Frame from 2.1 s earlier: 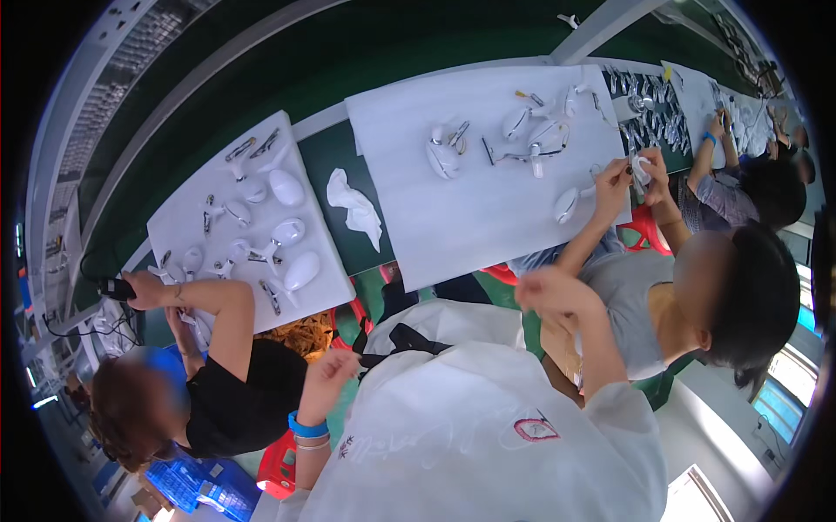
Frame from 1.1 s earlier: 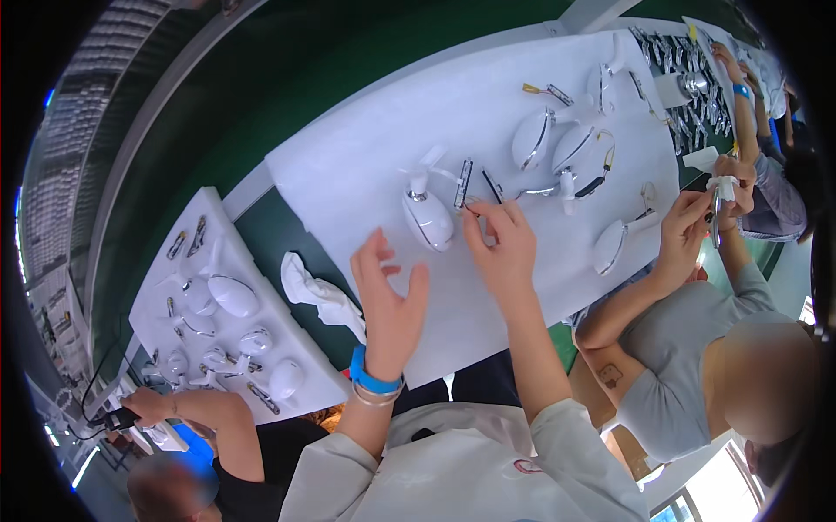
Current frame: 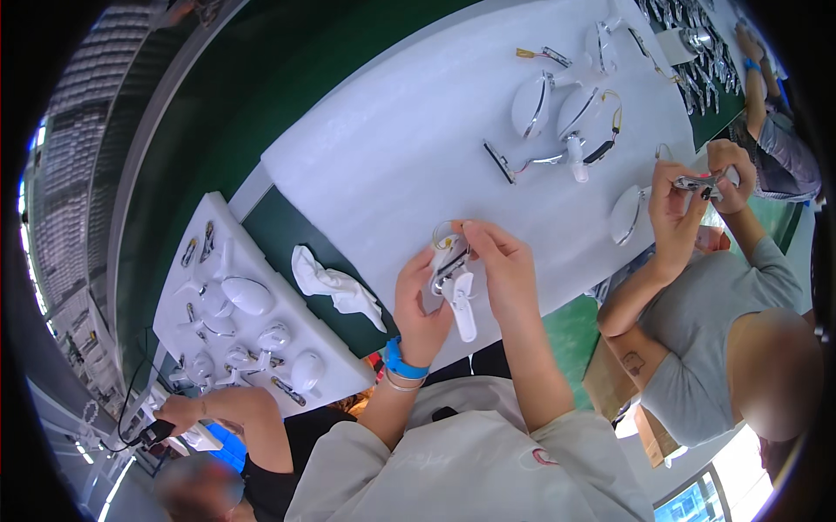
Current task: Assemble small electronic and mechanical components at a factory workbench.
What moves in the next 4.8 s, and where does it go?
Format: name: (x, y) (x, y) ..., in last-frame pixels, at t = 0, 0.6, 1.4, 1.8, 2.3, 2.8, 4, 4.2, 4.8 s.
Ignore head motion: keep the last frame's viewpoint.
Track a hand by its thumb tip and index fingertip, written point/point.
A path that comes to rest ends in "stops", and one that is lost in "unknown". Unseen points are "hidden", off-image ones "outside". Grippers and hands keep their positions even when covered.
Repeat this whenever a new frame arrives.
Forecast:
white oval device with wired arm: (451, 277) (488, 295) (525, 344) (532, 345) (529, 342) (491, 317) (463, 294) (459, 295) (444, 294)
chrome arm cover: hidden hidden (512, 221) (512, 221) (513, 219) (423, 223) (401, 239) (402, 241) (385, 266)
left hand: (460, 290)/(429, 264) (495, 308)/(469, 279) (467, 235)/(468, 196) (493, 235)/(503, 199) (490, 230)/(496, 201) (407, 247)/(401, 224) (385, 256)/(387, 232) (394, 256)/(388, 232) (414, 272)/(396, 268)
right hand: (473, 227)/(457, 227) (514, 218)/(490, 214) (537, 301)/(517, 292) (539, 303)/(517, 293) (530, 292)/(510, 281) (488, 267)/(476, 256) (443, 243)/(449, 248) (440, 241)/(447, 247) (429, 243)/(436, 247)

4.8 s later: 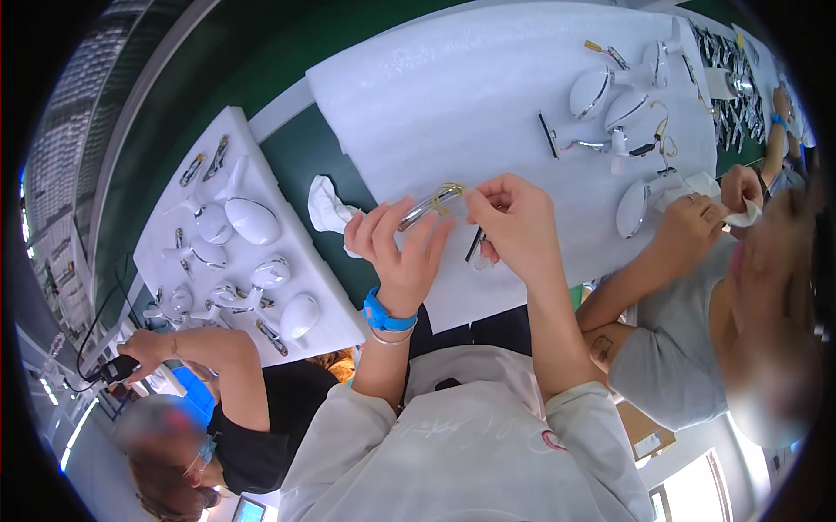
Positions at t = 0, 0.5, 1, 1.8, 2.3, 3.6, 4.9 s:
white oval device with wired arm: (481, 248) (484, 260) (475, 242) (467, 275) (468, 291) (506, 256) (481, 247)
chrome arm cover: (428, 206) (434, 203) (418, 217) (418, 217) (418, 217) (424, 199) (443, 230)
left hand: (444, 224)/(433, 213) (417, 219)/(413, 216) (388, 244)/(386, 239) (388, 276)/(386, 274) (387, 268)/(376, 266) (411, 230)/(412, 209) (410, 232)/(438, 228)
right hand: (472, 194)/(475, 201) (468, 207)/(473, 213) (443, 248)/(450, 202) (432, 305)/(451, 254) (450, 285)/(455, 251) (476, 266)/(477, 260) (444, 245)/(459, 244)

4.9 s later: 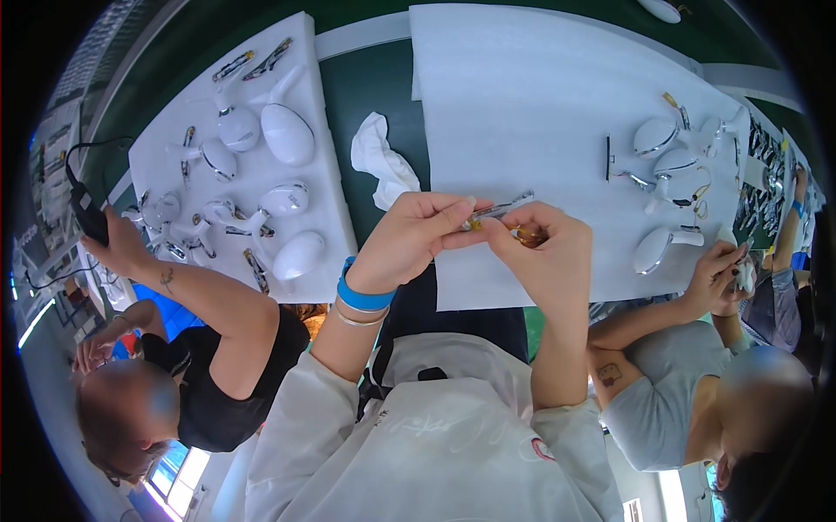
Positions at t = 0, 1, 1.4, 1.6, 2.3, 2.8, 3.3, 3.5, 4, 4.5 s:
white oval device with wired arm: (528, 236) (516, 240) (515, 239) (514, 240) (510, 242) (539, 241) (542, 245) (529, 248) stops
chrome arm cover: (500, 207) (497, 212) (499, 212) (497, 210) (495, 217) (469, 197) (464, 208) stops
left hand: (464, 199)/(487, 205) (472, 205)/(491, 211) (467, 213)/(488, 208) (465, 231)/(487, 211) (468, 238)/(494, 214) (437, 222)/(458, 198) (417, 220)/(441, 199) (418, 225)/(443, 206) stops
right hand: (493, 223)/(506, 226) (490, 225)/(506, 230) (489, 227)/(505, 230) (489, 227)/(503, 230) (487, 232)/(505, 233) (508, 235)/(522, 199) (512, 228)/(510, 217) (510, 220)/(510, 217) (513, 215)/(512, 208) (510, 211)/(509, 208)

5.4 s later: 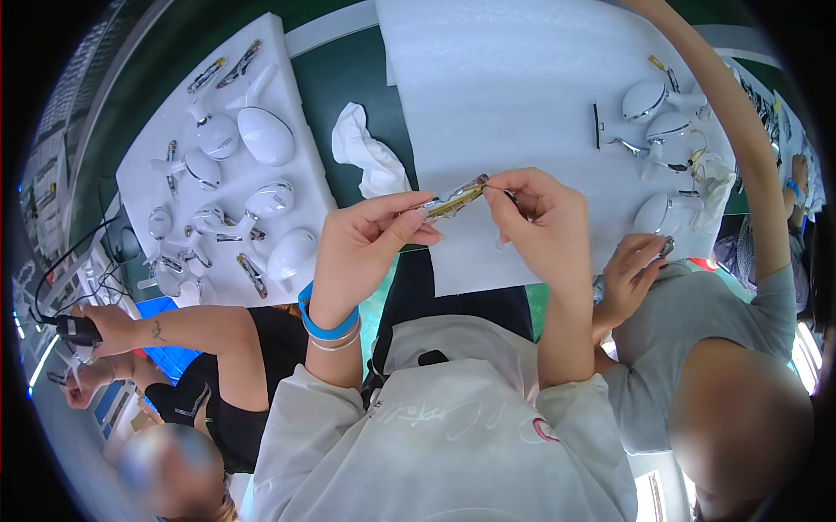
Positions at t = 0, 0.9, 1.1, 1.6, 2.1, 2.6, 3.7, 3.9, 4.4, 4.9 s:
white oval device with wired arm: (515, 219) (504, 204) (500, 204) (505, 212) (497, 210) (491, 221) (513, 219) (510, 219) (505, 220) (493, 221)
chrome arm cover: (455, 198) (448, 202) (445, 202) (432, 213) (429, 214) (424, 220) (439, 196) (438, 196) (438, 196) (432, 202)
left hand: (415, 216)/(427, 197) (416, 222)/(430, 205) (413, 221)/(427, 203) (426, 228)/(439, 201) (429, 227)/(437, 201) (416, 228)/(430, 211) (389, 212)/(403, 192) stops
right hand: (492, 197)/(490, 189) (482, 191)/(484, 186) (482, 190)/(483, 184) (480, 201)/(483, 195) (471, 200)/(473, 193) (472, 203)/(473, 192) (491, 184)/(479, 172) (490, 182)/(479, 174) (490, 181)/(480, 176) (481, 193)/(472, 183)

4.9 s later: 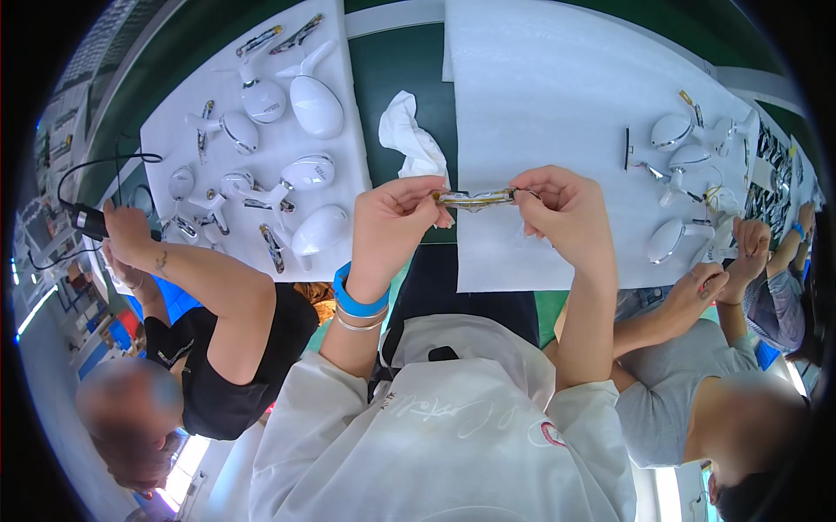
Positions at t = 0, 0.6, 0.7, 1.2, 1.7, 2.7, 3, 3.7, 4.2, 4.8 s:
white oval device with wired arm: (529, 224) (539, 224) (542, 219) (538, 200) (481, 125) (201, 32) (204, 49) (216, 76) (210, 88) hidden
chrome arm cover: (474, 198) (477, 187) (478, 179) (464, 173) (343, 140) (165, 64) (171, 75) (188, 97) (176, 108) (176, 108)
left hand: (433, 200)/(445, 182) (437, 193)/(447, 176) (433, 188)/(443, 174) (425, 184)/(436, 169) (328, 182)/(328, 160) (175, 66)/(174, 59) (179, 82)/(176, 76) (191, 102)/(192, 102) (170, 140)/(158, 128) (417, 247)/(427, 215)
right hand: (522, 196)/(514, 186) (526, 187)/(516, 176) (536, 183)/(527, 164) (541, 228)/(553, 200) (474, 144)/(486, 115) (200, 54)/(226, 29) (198, 75)/(226, 51) (224, 90)/(234, 70) (211, 102)/(229, 76) (500, 222)/(502, 217)

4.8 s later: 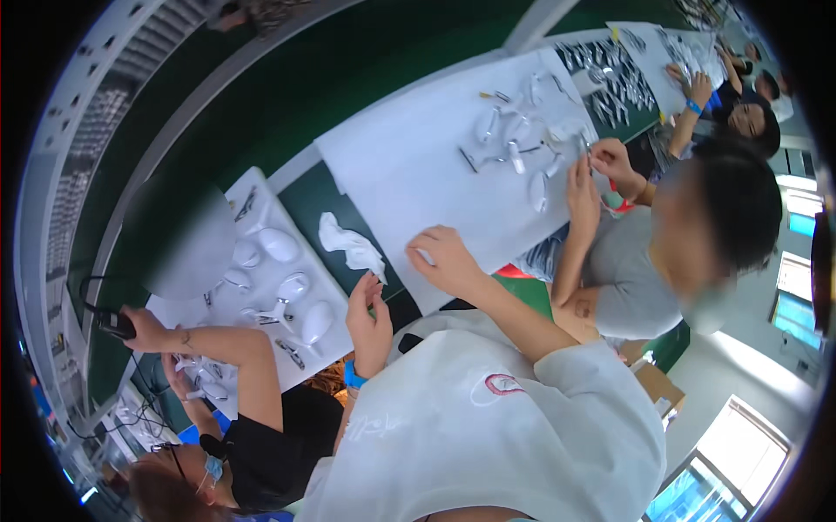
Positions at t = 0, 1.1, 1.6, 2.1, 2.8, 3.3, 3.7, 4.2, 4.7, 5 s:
white oval device with wired arm: hidden (209, 254) (209, 254) (209, 254) (202, 245) (165, 234) (408, 210) (461, 239) (456, 237) (446, 235)
chrome arm cover: (181, 275) (181, 275) (181, 275) (181, 275) (188, 259) (150, 254) (351, 233) (407, 252) (400, 258) (393, 254)
left hand: (375, 296)/(370, 274) (428, 292)/(427, 281) (425, 294)/(423, 284) (216, 278)/(210, 268) (194, 265)/(190, 265) (152, 266)/(152, 268) (348, 247)/(343, 231) (408, 258)/(403, 241) (409, 263)/(400, 247) (404, 261)/(395, 243)
right hand: (411, 254)/(411, 251) (475, 241)/(476, 239) (467, 238)/(472, 248) (261, 222)/(258, 215) (218, 262)/(219, 257) (183, 254)/(180, 235) (408, 228)/(402, 195) (471, 255)/(473, 230) (465, 258)/(468, 235) (459, 249)/(460, 229)

